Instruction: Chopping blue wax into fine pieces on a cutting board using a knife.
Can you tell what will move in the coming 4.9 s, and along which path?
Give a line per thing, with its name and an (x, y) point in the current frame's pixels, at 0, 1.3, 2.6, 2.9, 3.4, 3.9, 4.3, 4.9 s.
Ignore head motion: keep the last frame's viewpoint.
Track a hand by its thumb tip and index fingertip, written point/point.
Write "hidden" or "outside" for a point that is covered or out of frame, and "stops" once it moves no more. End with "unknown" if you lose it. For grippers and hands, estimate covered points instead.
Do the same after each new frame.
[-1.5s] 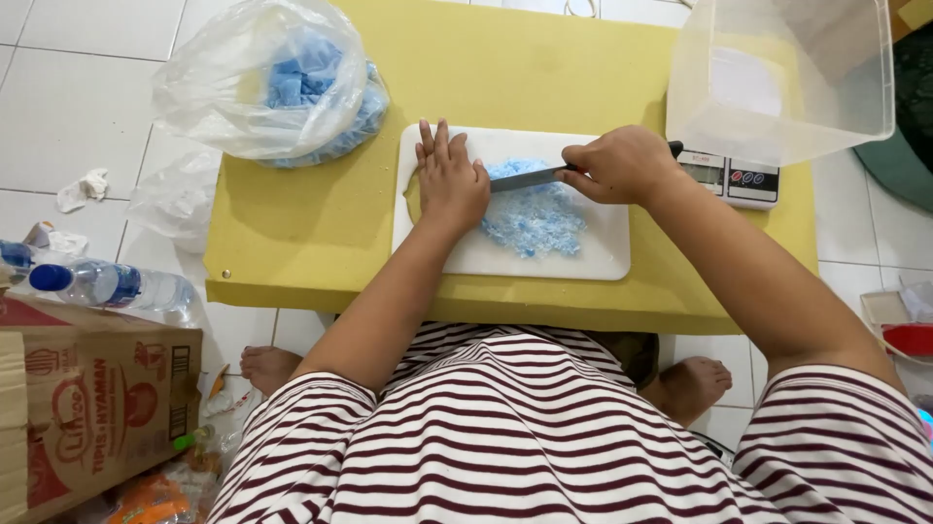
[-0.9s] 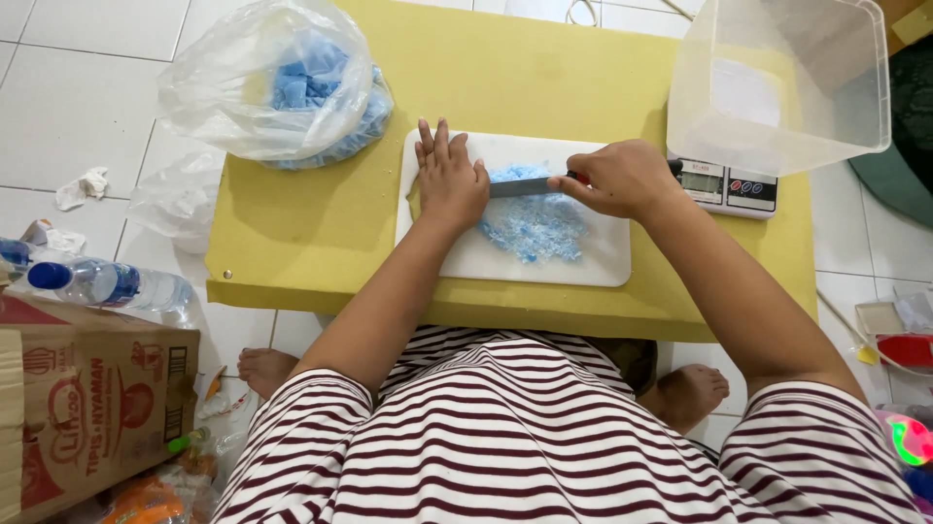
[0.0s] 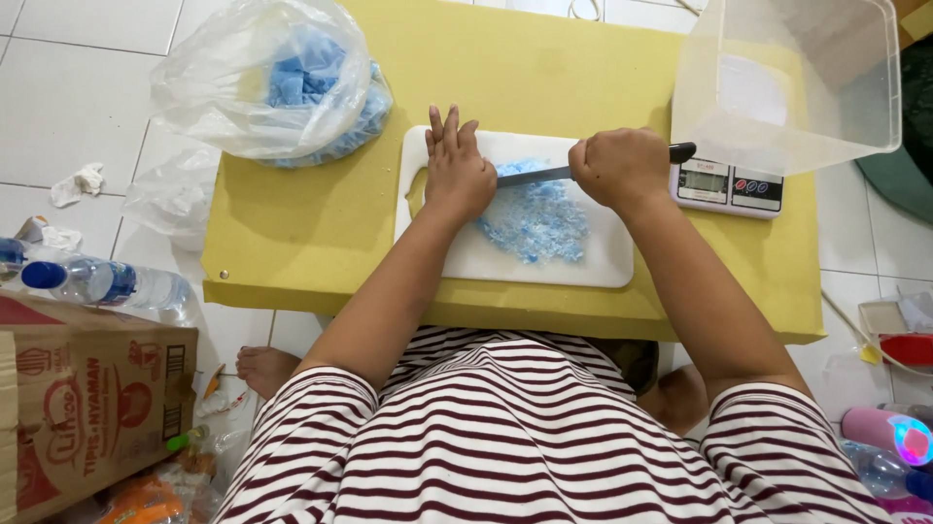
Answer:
right hand: (584, 149)/(603, 172) (588, 155)/(603, 181) (590, 154)/(603, 180) (587, 164)/(594, 189) (587, 159)/(596, 186) (580, 153)/(593, 173) (584, 146)/(598, 171) (591, 151)/(601, 181)

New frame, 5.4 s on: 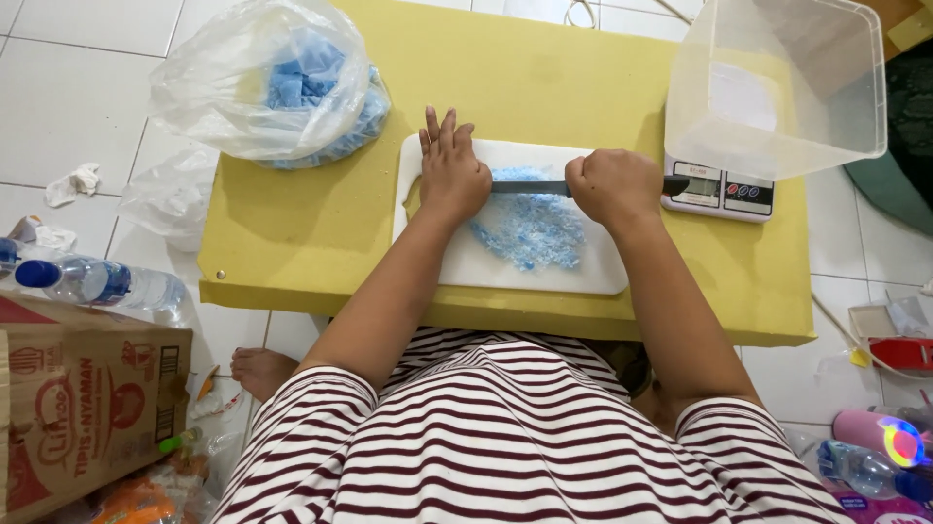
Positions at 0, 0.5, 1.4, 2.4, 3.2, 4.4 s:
kitchen knife with black and red handle: (560, 188) (559, 197) (557, 209) (557, 222) (559, 228) (561, 236)
left hand: (469, 166)/(471, 128) (470, 167)/(476, 130) (478, 167)/(483, 132) (486, 173)/(491, 134) (484, 172)/(499, 138) (445, 132)/(450, 98)
right hand: (585, 168)/(595, 193) (584, 174)/(591, 203) (581, 187)/(590, 214) (582, 204)/(589, 237) (587, 207)/(592, 246) (580, 255)/(612, 282)

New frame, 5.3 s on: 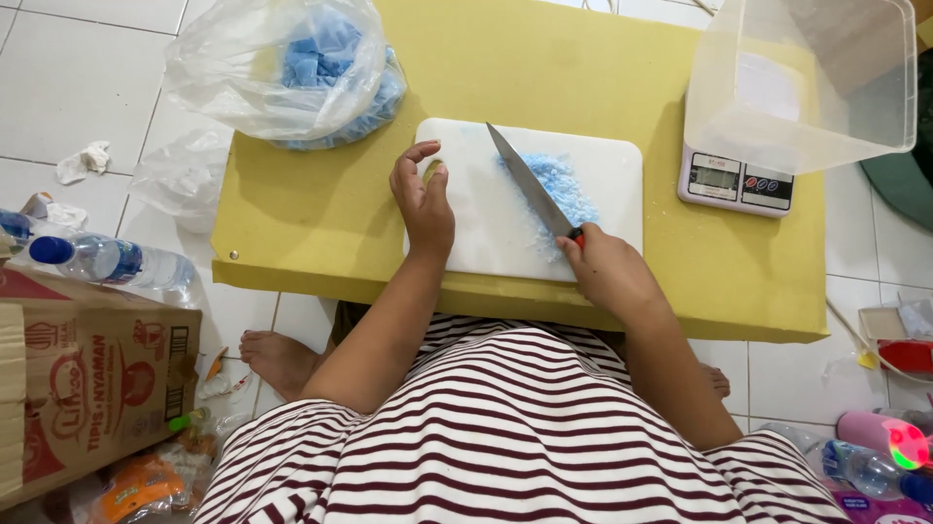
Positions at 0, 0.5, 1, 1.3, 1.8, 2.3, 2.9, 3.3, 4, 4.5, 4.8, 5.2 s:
kitchen knife with black and red handle: (555, 218) (541, 259) (611, 221) (616, 267) (584, 215) (626, 178) (638, 243) (610, 191) (596, 190) (607, 222) (662, 239) (594, 256)
left hand: (440, 173)/(438, 154) (428, 175)/(423, 159) (424, 175)/(425, 158) (423, 174)/(424, 157) (407, 179)/(399, 164) stops
right hand: (562, 241)/(583, 252) (556, 279)/(571, 280) (639, 238)/(649, 247) (648, 271)/(656, 277) (613, 227)/(612, 213) (634, 199)/(656, 199) (637, 266)/(661, 271) (628, 217)/(640, 200) (613, 202)/(615, 188) (615, 245)/(623, 235) (659, 266)/(661, 277) (592, 283)/(598, 294)

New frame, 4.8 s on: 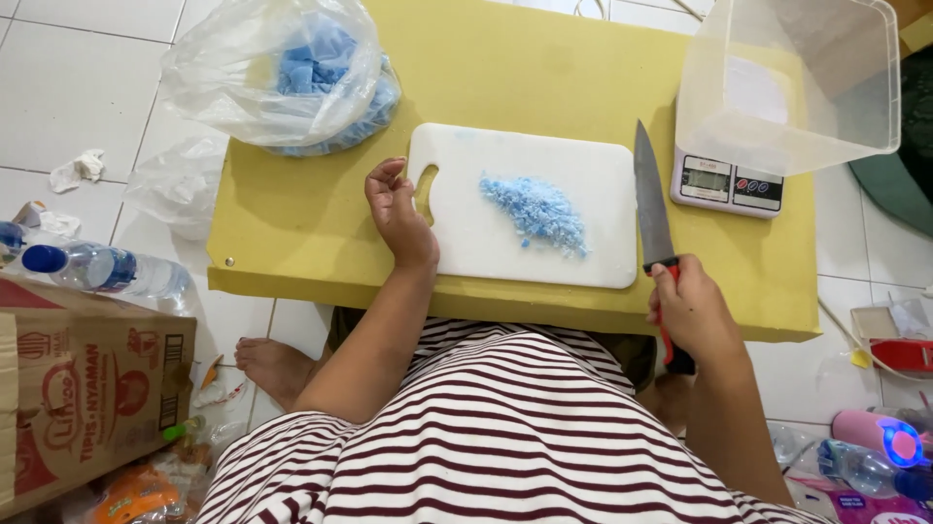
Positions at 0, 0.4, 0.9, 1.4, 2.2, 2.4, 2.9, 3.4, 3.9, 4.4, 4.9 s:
kitchen knife with black and red handle: (657, 242) (591, 259) (550, 275) (600, 270) (545, 154) (545, 160) (542, 163) (540, 169) (542, 172) (545, 178) (548, 182)
left hand: (408, 185)/(396, 170) (409, 185)/(397, 170) (407, 184)/(397, 169) (407, 184)/(397, 169) (458, 123)/(449, 101) (476, 142)/(456, 117) (470, 152)/(463, 122) (461, 164)/(458, 126) (458, 168)/(458, 124) stops
right hand: (655, 269)/(657, 280) (589, 286)/(595, 297) (577, 298)/(580, 286) (632, 289)/(627, 270) (557, 125)/(584, 160) (560, 134)/(587, 165) (559, 136)/(581, 161) (566, 141)/(581, 170) (566, 145)/(582, 171) (569, 152)/(584, 177) (571, 156)/(588, 183)

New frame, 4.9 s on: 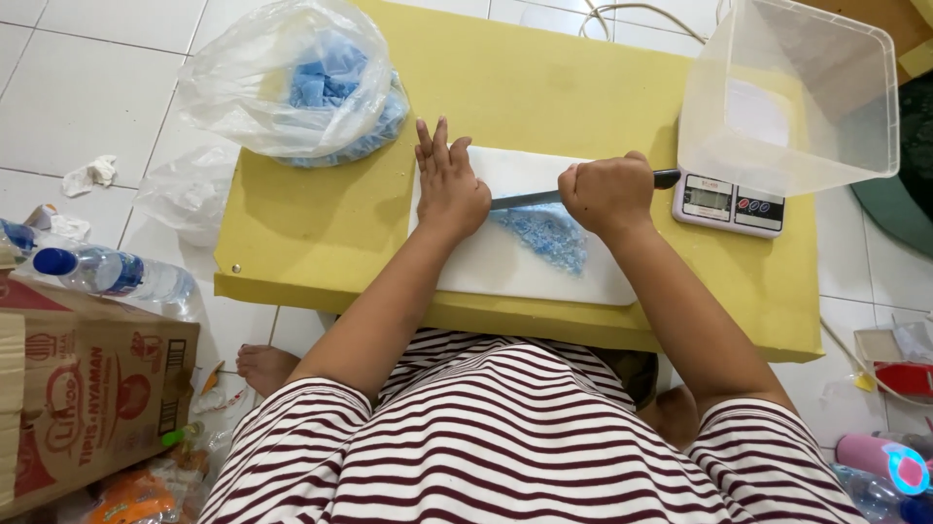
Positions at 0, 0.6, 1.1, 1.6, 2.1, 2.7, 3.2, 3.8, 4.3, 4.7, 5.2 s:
kitchen knife with black and red handle: (553, 196) (556, 208) (554, 222) (554, 232) (553, 234) (558, 228) (559, 239) (565, 256) (558, 267) (563, 262) (555, 273)
left hand: (466, 185)/(468, 145) (478, 185)/(474, 143) (486, 183)/(475, 143) (490, 183)/(478, 142) (489, 185)/(481, 144) (488, 188)/(476, 149) (493, 188)/(483, 150) (503, 194)/(497, 152) (508, 196)/(504, 156) (508, 196)/(504, 156) (516, 198)/(516, 154)
right hand: (576, 171)/(592, 198) (582, 183)/(594, 215) (582, 201)/(591, 235) (580, 212)/(588, 248) (580, 215)/(590, 250) (584, 204)/(595, 241) (585, 217)/(595, 256) (587, 237)/(597, 272) (582, 256)/(591, 284) (587, 246)/(598, 279) (573, 265)/(584, 293)

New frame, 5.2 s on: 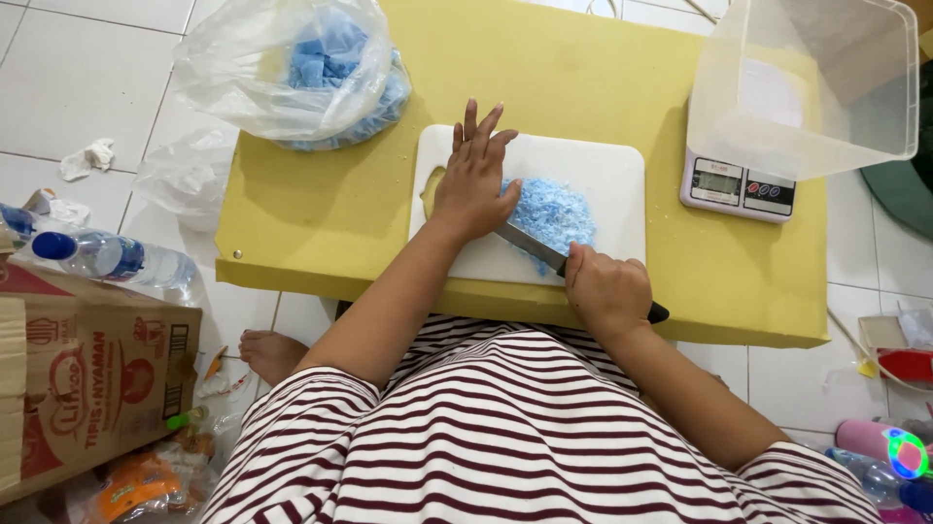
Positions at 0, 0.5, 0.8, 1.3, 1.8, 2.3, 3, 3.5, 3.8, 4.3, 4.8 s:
kitchen knife with black and red handle: (555, 259) (565, 265) (552, 275) (573, 235) (567, 263) (567, 259) (572, 250) (573, 247) (569, 245) (576, 239) (570, 237)
left hand: (516, 183)/(516, 137) (481, 169)/(479, 136) (447, 193)/(435, 170) (442, 186)/(430, 165) (431, 184)/(425, 165) (513, 195)/(497, 161) (511, 191)/(495, 155) (510, 189)/(492, 154) (508, 189)/(491, 153) (509, 191)/(492, 158) (510, 184)/(495, 149)
right hand: (574, 251)/(585, 279) (572, 283)/(598, 276) (568, 293)/(588, 289) (582, 251)/(603, 250) (579, 277)/(599, 276) (577, 269)/(595, 270) (576, 251)/(601, 262) (576, 246)/(600, 257) (572, 245)/(596, 255) (578, 236)/(603, 246) (575, 234)/(597, 242)

